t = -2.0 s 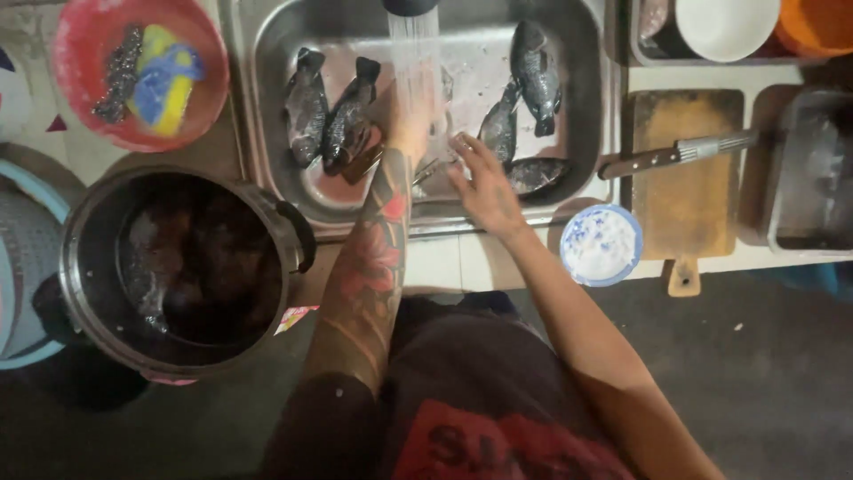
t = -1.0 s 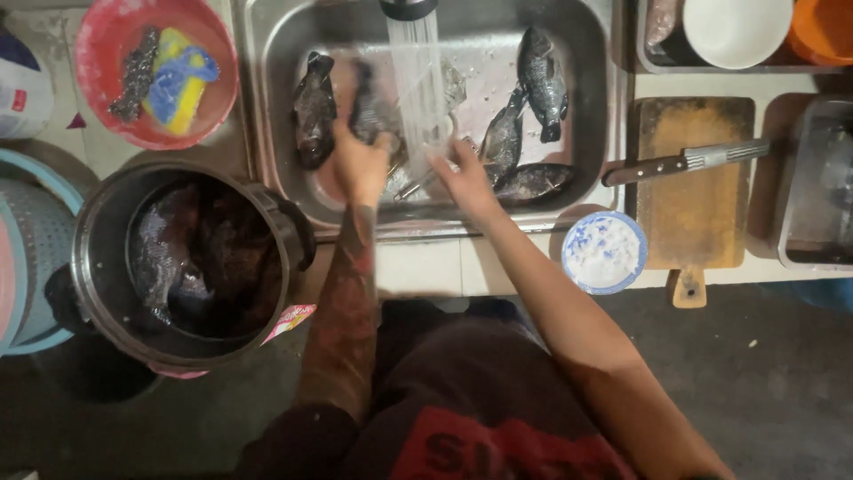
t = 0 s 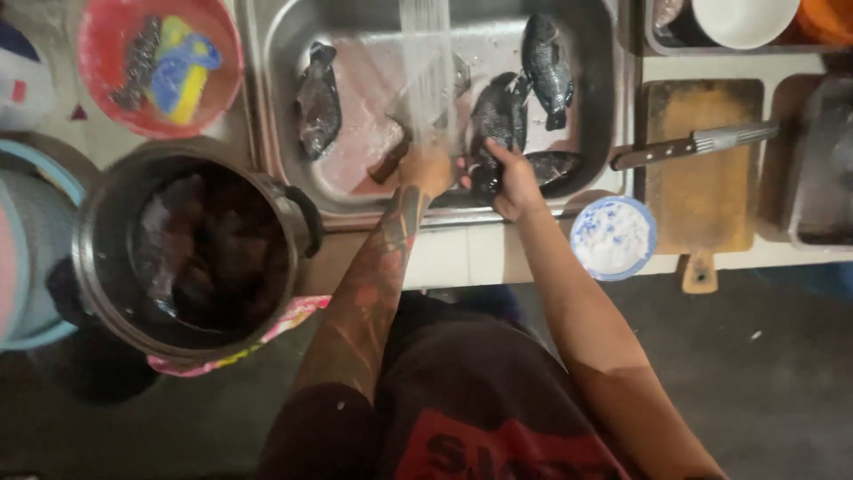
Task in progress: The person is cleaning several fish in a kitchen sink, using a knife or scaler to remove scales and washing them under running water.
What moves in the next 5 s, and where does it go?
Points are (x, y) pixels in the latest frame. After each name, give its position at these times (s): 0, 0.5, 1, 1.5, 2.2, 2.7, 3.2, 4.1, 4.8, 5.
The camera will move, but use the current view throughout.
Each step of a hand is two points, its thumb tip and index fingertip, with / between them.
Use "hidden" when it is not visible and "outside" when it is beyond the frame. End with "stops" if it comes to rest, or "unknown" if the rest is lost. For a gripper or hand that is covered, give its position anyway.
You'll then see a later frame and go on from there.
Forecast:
dark tilapia fish: (494, 127) (479, 129) (476, 140) (477, 137) (483, 144) (478, 128) (501, 132) (489, 133) (491, 130) (480, 132)
metal fish scaler: (454, 143) (459, 150) (486, 172) (500, 189) (492, 161) (498, 176) (500, 201) (530, 200) (542, 201) (539, 176)
left hand: (445, 161)/(441, 157) (424, 149)/(414, 125) (458, 174)/(458, 137) (475, 190)/(476, 161) (461, 172)/(461, 140) (463, 195)/(476, 159) (462, 208)/(478, 174) (447, 207)/(466, 171) (463, 214)/(487, 177) (459, 195)/(479, 159)
right hand: (481, 138)/(481, 134) (476, 147)/(478, 130) (472, 148)/(467, 135) (512, 120)/(465, 128) (499, 122)/(463, 141) (497, 124)/(472, 137) (531, 115)/(486, 126) (505, 117)/(471, 136) (499, 133)/(481, 141) (492, 135)/(476, 144)

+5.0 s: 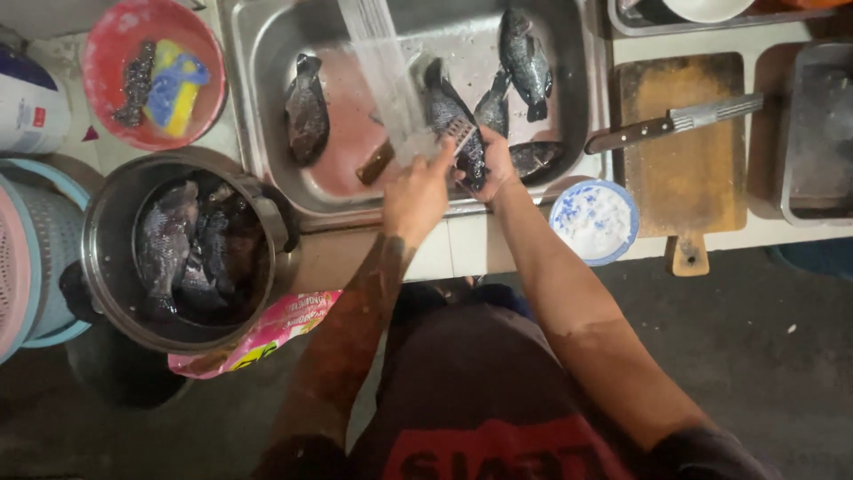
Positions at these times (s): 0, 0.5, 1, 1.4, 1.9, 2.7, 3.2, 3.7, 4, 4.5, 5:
dark tilapia fish: (454, 123) (475, 115) (486, 119) (465, 114) (448, 133) (448, 117) (446, 131) (450, 117) (449, 124) (449, 125) (443, 120)
metal fish scaler: (452, 140) (459, 147) (425, 162) (425, 140) (409, 123) (450, 150) (423, 100) (442, 126) (431, 121) (418, 109) (451, 152)
left hand: (435, 184)/(451, 148) (444, 181)/(453, 154) (426, 206)/(439, 170) (418, 184)/(430, 153) (405, 181)/(413, 145) (432, 179)/(447, 147) (422, 146)/(432, 117) (424, 164)/(433, 130) (412, 164)/(422, 134) (410, 157)/(419, 123) (435, 179)/(447, 155)
right hand: (469, 125)/(454, 135) (476, 108)/(480, 113) (492, 110)/(492, 121) (475, 114)/(474, 108) (469, 111)/(450, 117) (482, 104)/(463, 108) (478, 97)/(456, 106) (453, 131)/(461, 109) (453, 132)/(459, 109) (467, 111)/(455, 111) (485, 98)/(459, 107)

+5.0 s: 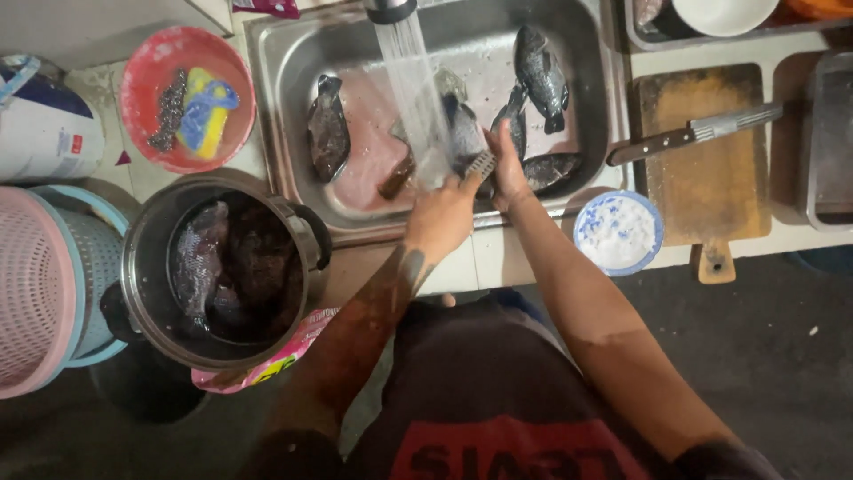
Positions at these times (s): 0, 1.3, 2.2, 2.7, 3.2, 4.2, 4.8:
dark tilapia fish: (465, 139) (483, 95) (463, 118) (457, 129) (458, 134) (452, 125) (461, 116)
metal fish scaler: (475, 171) (457, 148) hidden hidden (426, 175) stops
left hand: (460, 197)/(471, 173) (441, 189)/(447, 153) (430, 106)/(429, 105) (429, 133)/(427, 123) (434, 134)/(431, 129) (430, 142)/(420, 128) (436, 140)/(434, 149)
right hand: (507, 117)/(479, 125) (494, 73)/(476, 84) (447, 126)/(461, 105) (439, 138)/(449, 118) (442, 143)/(449, 123) (447, 130)/(455, 118) (455, 116)/(458, 111)

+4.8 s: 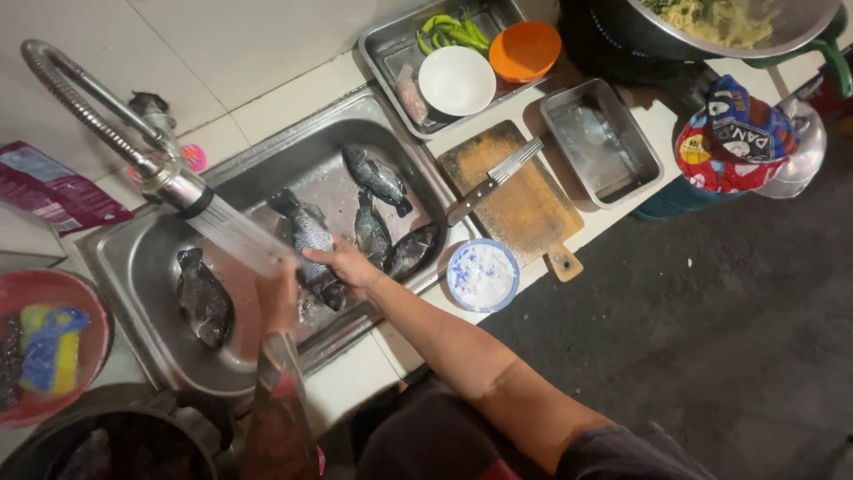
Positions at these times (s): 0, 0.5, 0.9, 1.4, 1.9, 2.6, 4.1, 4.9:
dark tilapia fish: (311, 247) (319, 244) (310, 254) (313, 259) (321, 240) (313, 251) (315, 268) (313, 271)
left hand: (300, 273)/(304, 278) (309, 278)/(311, 285) (304, 275)/(303, 278) (314, 272)/(305, 264) (321, 262)/(318, 263) (309, 268)/(292, 266) (271, 251)/(267, 241) (276, 252)/(264, 244)
right hand: (303, 251)/(308, 242) (300, 252)/(306, 242) (301, 267)/(305, 253) (305, 255)/(318, 246) (308, 237)/(314, 230) (307, 243)/(306, 250) (291, 257)/(288, 249) (280, 244)/(280, 246)

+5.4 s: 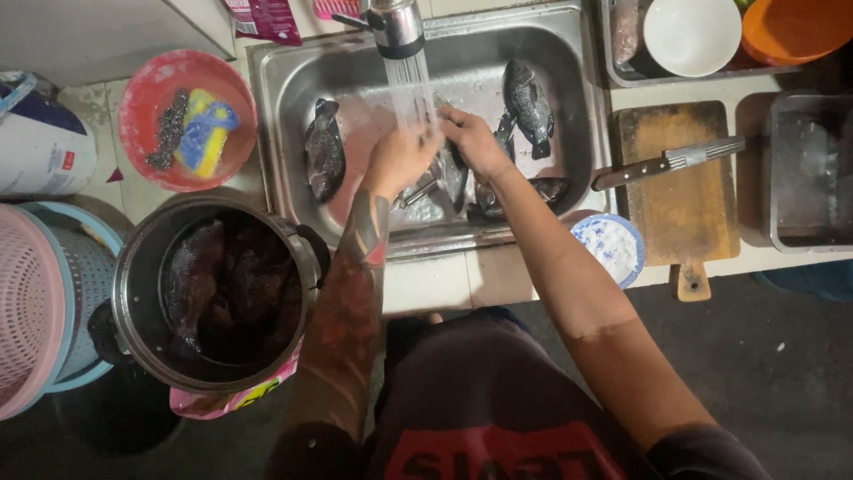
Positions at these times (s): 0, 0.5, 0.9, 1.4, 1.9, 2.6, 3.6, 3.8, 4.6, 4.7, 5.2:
dark tilapia fish: (450, 163) (447, 154) (443, 158) (444, 116) (451, 129) (440, 135) (435, 142) (436, 153) (457, 137) (451, 140) (464, 151)
left hand: (440, 143)/(433, 145) (440, 149)/(438, 130) (422, 139)/(419, 119) (428, 116)/(420, 104) (425, 115)/(421, 90) (426, 138)/(424, 127) (418, 168)/(401, 159) (418, 134)/(410, 129) (434, 134)/(426, 126) (447, 135)/(436, 125) (434, 171)/(426, 156)
right hand: (430, 120)/(425, 108) (423, 115)/(421, 109) (419, 114)/(418, 115) (443, 93)/(439, 88) (441, 95)/(439, 94) (439, 114)/(438, 108) (427, 111)/(415, 129) (419, 116)/(417, 128) (468, 102)/(444, 110) (457, 104)/(438, 108) (457, 135)/(461, 132)

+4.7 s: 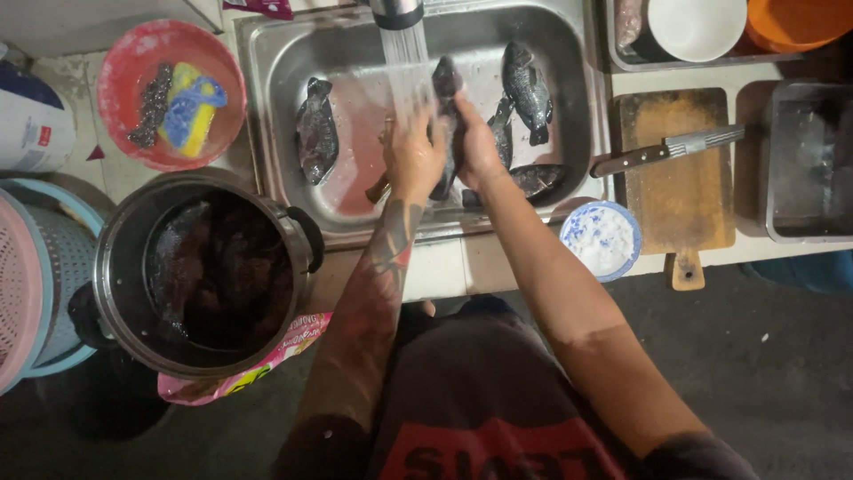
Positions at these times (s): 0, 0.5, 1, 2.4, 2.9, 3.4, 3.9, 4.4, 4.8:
dark tilapia fish: (446, 123) (460, 135) (493, 149) (427, 162) (485, 131) (483, 161) stops
cleaver with brown handle: (384, 176) (384, 176) (415, 117) (390, 123) stops
left hand: (442, 117)/(431, 106) (429, 155)/(420, 140) (401, 165)/(386, 141) (411, 128)/(406, 124) (371, 66)/(374, 56) (427, 104)/(414, 72) (407, 173)/(406, 164) (405, 168)/(412, 160) (402, 185)/(394, 169)
right hand: (453, 84)/(433, 89) (452, 117)/(457, 115) (485, 166)/(501, 153) (405, 112)/(414, 107) (489, 93)/(494, 97) (479, 146)/(489, 138) (475, 150)/(483, 141) (483, 143)/(492, 136) (482, 144)/(494, 138)

